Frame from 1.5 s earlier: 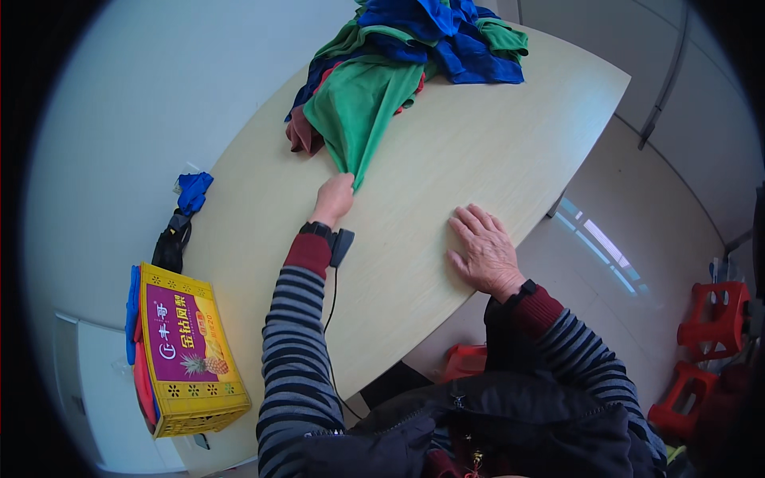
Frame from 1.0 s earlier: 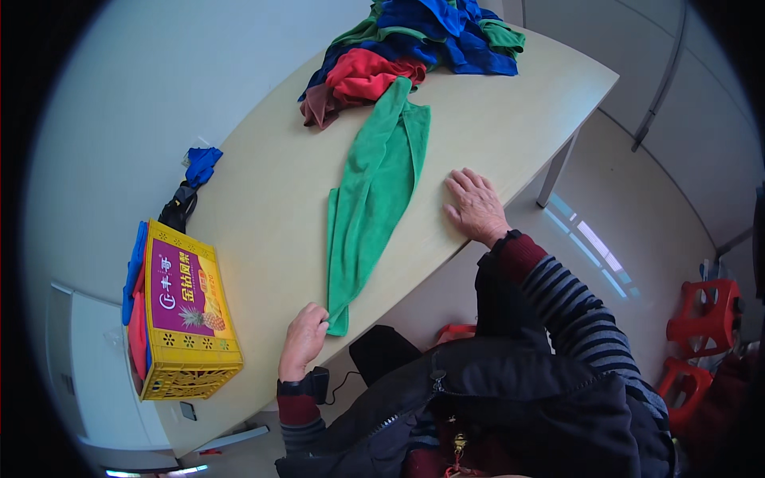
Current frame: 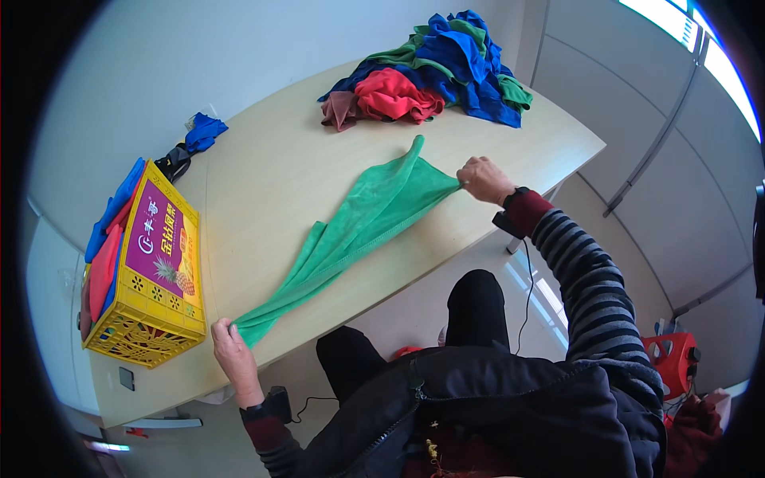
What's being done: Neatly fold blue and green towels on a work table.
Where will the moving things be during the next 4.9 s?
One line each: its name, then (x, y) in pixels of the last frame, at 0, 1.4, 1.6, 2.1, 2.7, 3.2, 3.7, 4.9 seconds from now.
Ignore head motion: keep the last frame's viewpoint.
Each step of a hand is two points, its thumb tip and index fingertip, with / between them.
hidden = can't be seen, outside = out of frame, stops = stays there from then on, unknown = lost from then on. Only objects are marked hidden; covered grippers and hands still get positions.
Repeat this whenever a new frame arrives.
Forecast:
green towel: (365, 223) (345, 254) (344, 262) (335, 282) (328, 281) (318, 257) (370, 253) (333, 173)
left hand: (230, 327)/(227, 324) (192, 257)/(198, 255) (208, 258)/(210, 261) (239, 244)/(243, 253) (321, 267)/(314, 269) (333, 277)/(329, 274) (322, 216)/(316, 211) (169, 145)/(180, 144)
right hand: (466, 181)/(464, 181) (465, 112)/(469, 116) (448, 125)/(450, 130) (370, 182)/(371, 188) (328, 258)/(331, 260) (333, 256)/(333, 264) (353, 284)/(351, 281) (447, 62)/(444, 62)

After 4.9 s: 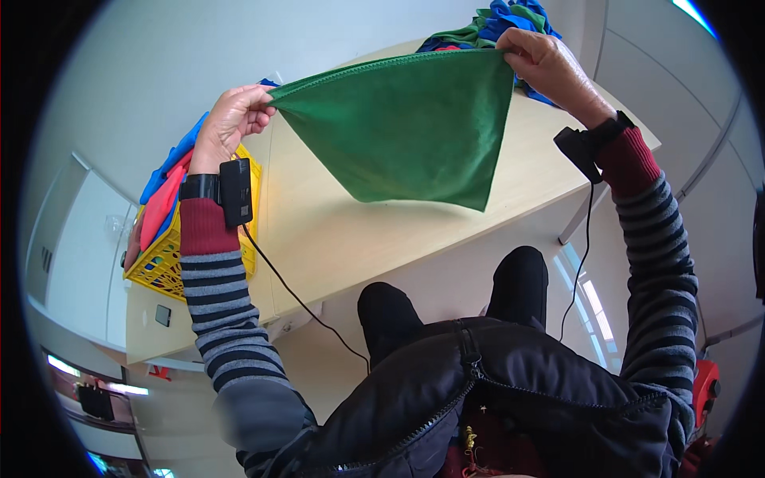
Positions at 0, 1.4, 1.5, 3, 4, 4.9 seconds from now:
green towel: (412, 129) (407, 188) (407, 188) (434, 153) (411, 195) (411, 195)
left hand: (266, 91)/(275, 91) (341, 248)/(340, 243) (341, 252)/(341, 247) (349, 115)/(351, 115) unknown
right hand: (508, 54)/(506, 53) (481, 208)/(478, 205) (481, 214)/(478, 211) (433, 194)/(427, 186) (466, 189)/(470, 167) (424, 170)/(426, 151)

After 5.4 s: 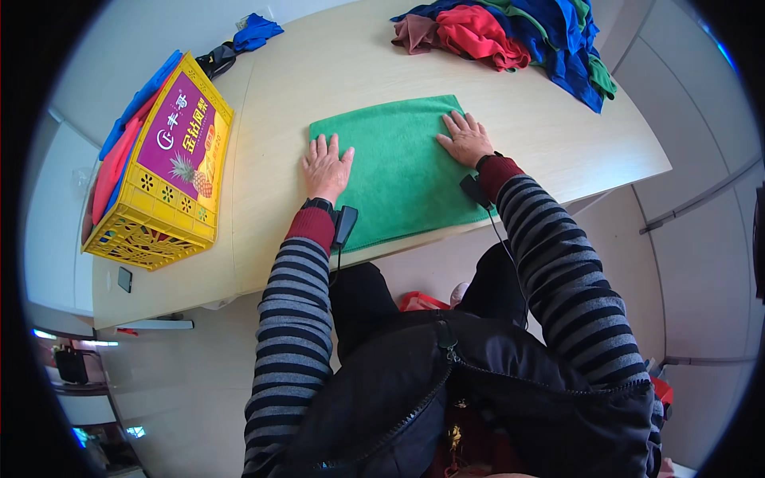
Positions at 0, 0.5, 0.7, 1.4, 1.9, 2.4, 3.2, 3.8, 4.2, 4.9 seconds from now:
right hand: (436, 137)/(445, 114) (401, 126)/(403, 102) (403, 133)/(406, 112) (446, 122)/(456, 102) (406, 193)/(411, 164) (456, 178)/(456, 154) (418, 198)/(414, 173) (469, 184)/(472, 159) (383, 165)/(389, 133) (436, 139)/(444, 116)

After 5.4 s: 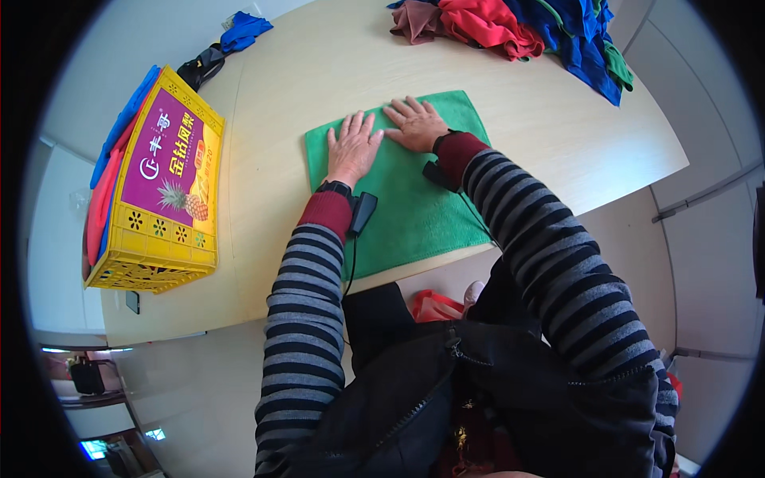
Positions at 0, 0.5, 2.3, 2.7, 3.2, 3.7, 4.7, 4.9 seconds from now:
left hand: (380, 132)/(368, 112) (337, 146)/(319, 132) outside outside outside (372, 243)/(370, 242) (345, 269)/(330, 243) (354, 289)/(338, 261)
right hand: (384, 136)/(385, 111) (439, 123)/(446, 99) (459, 213)/(462, 184) (461, 212)/(464, 185) (462, 212)/(465, 185) (458, 213)/(460, 185) (505, 214)/(512, 184) (502, 236)/(506, 201)

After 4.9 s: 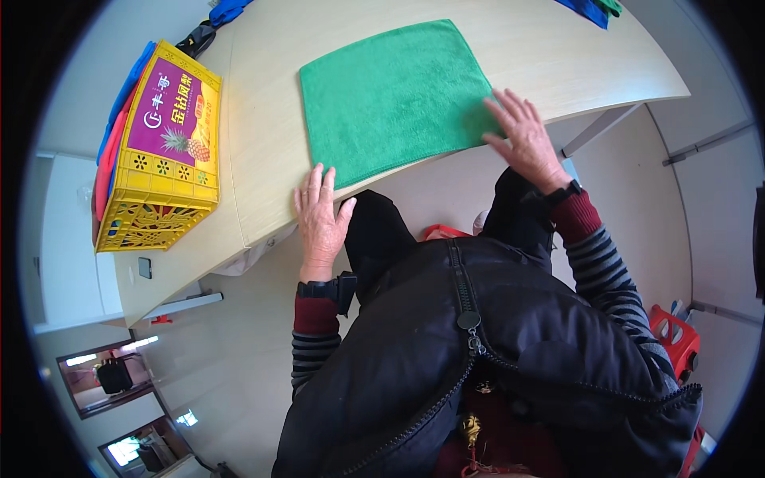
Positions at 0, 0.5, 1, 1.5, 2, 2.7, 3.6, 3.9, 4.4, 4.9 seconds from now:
green towel: (394, 98) (394, 98) (389, 102) (383, 102) (386, 110) (389, 114) (388, 121) stops
left hand: (348, 197)/(330, 169) (344, 200)/(337, 183) (325, 198)/(321, 187) (298, 110)/(295, 111) (301, 131)/(288, 126) (309, 174)/(292, 158) (364, 140)/(347, 115) (338, 142)/(318, 121) stops
right hand: (493, 133)/(491, 96) (492, 146)/(474, 112) (512, 114)/(496, 102) (440, 43)/(445, 41) (460, 66)/(466, 58) (484, 103)/(477, 90) (401, 122)/(400, 93) (434, 100)/(439, 73) stops

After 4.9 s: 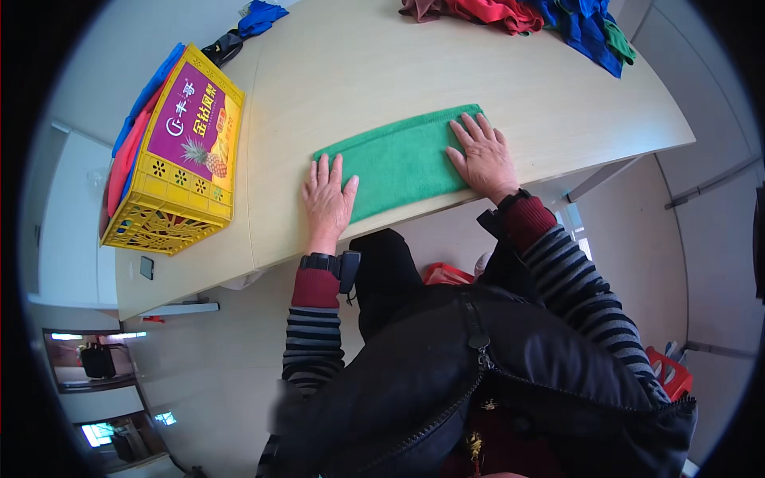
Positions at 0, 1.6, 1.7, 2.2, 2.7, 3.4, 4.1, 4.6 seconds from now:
left hand: (354, 177)/(335, 155) (354, 177)/(335, 155) (354, 176)/(335, 154) (353, 175)/(334, 153) (356, 174)/(337, 149) (389, 166)/(378, 140) (394, 159)/(382, 132) unknown

